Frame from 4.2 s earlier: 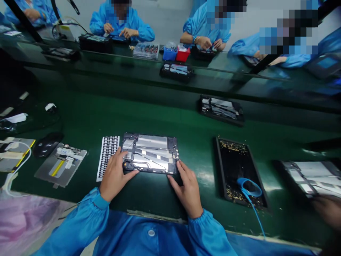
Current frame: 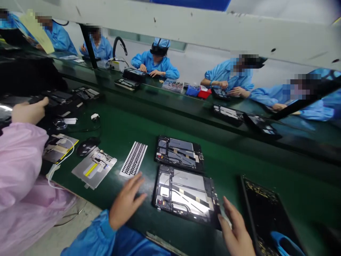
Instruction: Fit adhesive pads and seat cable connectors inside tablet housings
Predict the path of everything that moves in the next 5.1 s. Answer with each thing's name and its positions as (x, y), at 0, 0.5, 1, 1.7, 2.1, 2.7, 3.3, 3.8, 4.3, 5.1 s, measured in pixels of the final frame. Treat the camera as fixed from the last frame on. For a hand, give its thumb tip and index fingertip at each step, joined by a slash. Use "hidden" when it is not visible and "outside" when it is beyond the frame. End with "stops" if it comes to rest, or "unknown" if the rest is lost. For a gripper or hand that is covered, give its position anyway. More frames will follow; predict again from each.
open black tablet housing: (186, 196) (186, 196) (186, 196) (186, 189) stops
white sheet of black adhesive pads: (134, 159) (134, 159) (141, 163) stops
left hand: (144, 194)/(146, 178) (137, 182)/(139, 181) (137, 182)/(138, 180) (169, 206)/(169, 189) (173, 207)/(173, 206) (172, 207)/(175, 208) (174, 207)/(176, 208) (175, 207)/(176, 208) (173, 208)/(173, 207) (139, 184)/(141, 182)
right hand: (220, 213)/(220, 198) (144, 183)/(143, 184) (144, 181)/(145, 183) (216, 208)/(212, 207) (182, 216)/(178, 212) (180, 213)/(176, 209) (185, 213)/(182, 208) (185, 213)/(181, 209) (183, 220)/(181, 209) (180, 216)/(175, 209)

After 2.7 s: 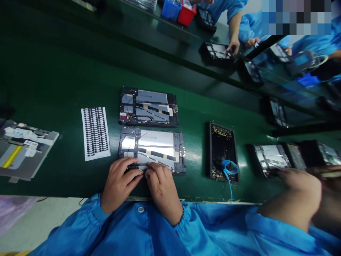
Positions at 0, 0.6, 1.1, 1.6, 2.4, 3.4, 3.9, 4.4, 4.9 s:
open black tablet housing: (152, 151) (152, 151) (152, 151) (152, 151) (152, 151) (152, 151) (141, 147) stops
left hand: (139, 173)/(141, 174) (141, 173)/(143, 173) (141, 173)/(143, 173) (140, 173)/(139, 174) (91, 164)/(94, 161) (84, 161)/(93, 150) (139, 176)/(144, 170) (156, 173)/(156, 174) (156, 172)/(158, 173)
right hand: (148, 175)/(143, 173) (152, 175)/(149, 172) (152, 175)/(148, 172) (151, 180)/(147, 173) (147, 179)/(142, 175) (101, 174)/(100, 174) (180, 170)/(177, 170) (164, 174)/(159, 172) (163, 174)/(157, 171)

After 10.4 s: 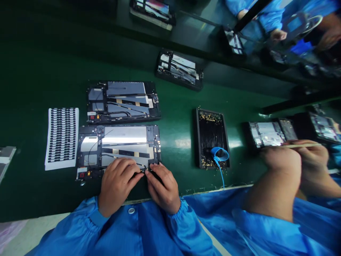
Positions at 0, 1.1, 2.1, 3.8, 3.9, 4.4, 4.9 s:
open black tablet housing: (119, 150) (119, 151) (116, 100) (116, 110) stops
open black tablet housing: (180, 70) (180, 70) (180, 70) (140, 162) (139, 156) stops
white sheet of black adhesive pads: (62, 138) (62, 138) (62, 138) (62, 138) (62, 138) (68, 143) (74, 148)
left hand: (141, 172)/(139, 173) (117, 176)/(118, 172) (100, 121)/(87, 100) (91, 203)/(97, 182) (73, 189)/(84, 171) (63, 178)/(42, 154) (58, 176)/(53, 151)
right hand: (151, 180)/(145, 173) (147, 174)/(147, 172) (144, 118)/(148, 97) (168, 175)/(172, 161) (163, 172)/(167, 158) (67, 175)/(66, 176) (79, 175)/(78, 178)

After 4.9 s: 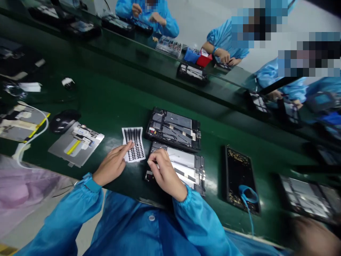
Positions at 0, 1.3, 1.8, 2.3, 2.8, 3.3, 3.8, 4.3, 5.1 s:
white sheet of black adhesive pads: (134, 144) (135, 137) stops
left hand: (124, 159)/(132, 141) (148, 178)/(151, 165) (166, 183)/(165, 183) (166, 182)/(167, 184) stops
right hand: (148, 161)/(147, 163) (182, 191)/(179, 190) (173, 190)/(169, 186) (173, 187)/(169, 183) (178, 190)/(175, 186) (176, 189)/(173, 185) stops

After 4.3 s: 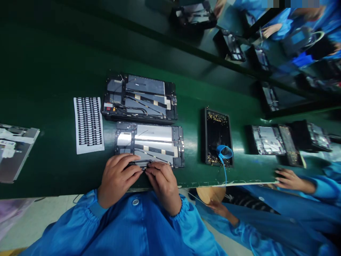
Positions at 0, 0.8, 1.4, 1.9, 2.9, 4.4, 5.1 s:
left hand: (140, 170)/(141, 170) (139, 170)/(140, 171) (142, 169)/(141, 171) (136, 172)/(136, 169) (83, 153)/(89, 137) (163, 168)/(165, 169) (163, 167)/(164, 169)
right hand: (149, 173)/(145, 170) (149, 173)/(144, 169) (152, 177)/(147, 169) (151, 179)/(143, 171) (89, 146)/(90, 146) (173, 170)/(168, 167) (173, 171)/(167, 168)

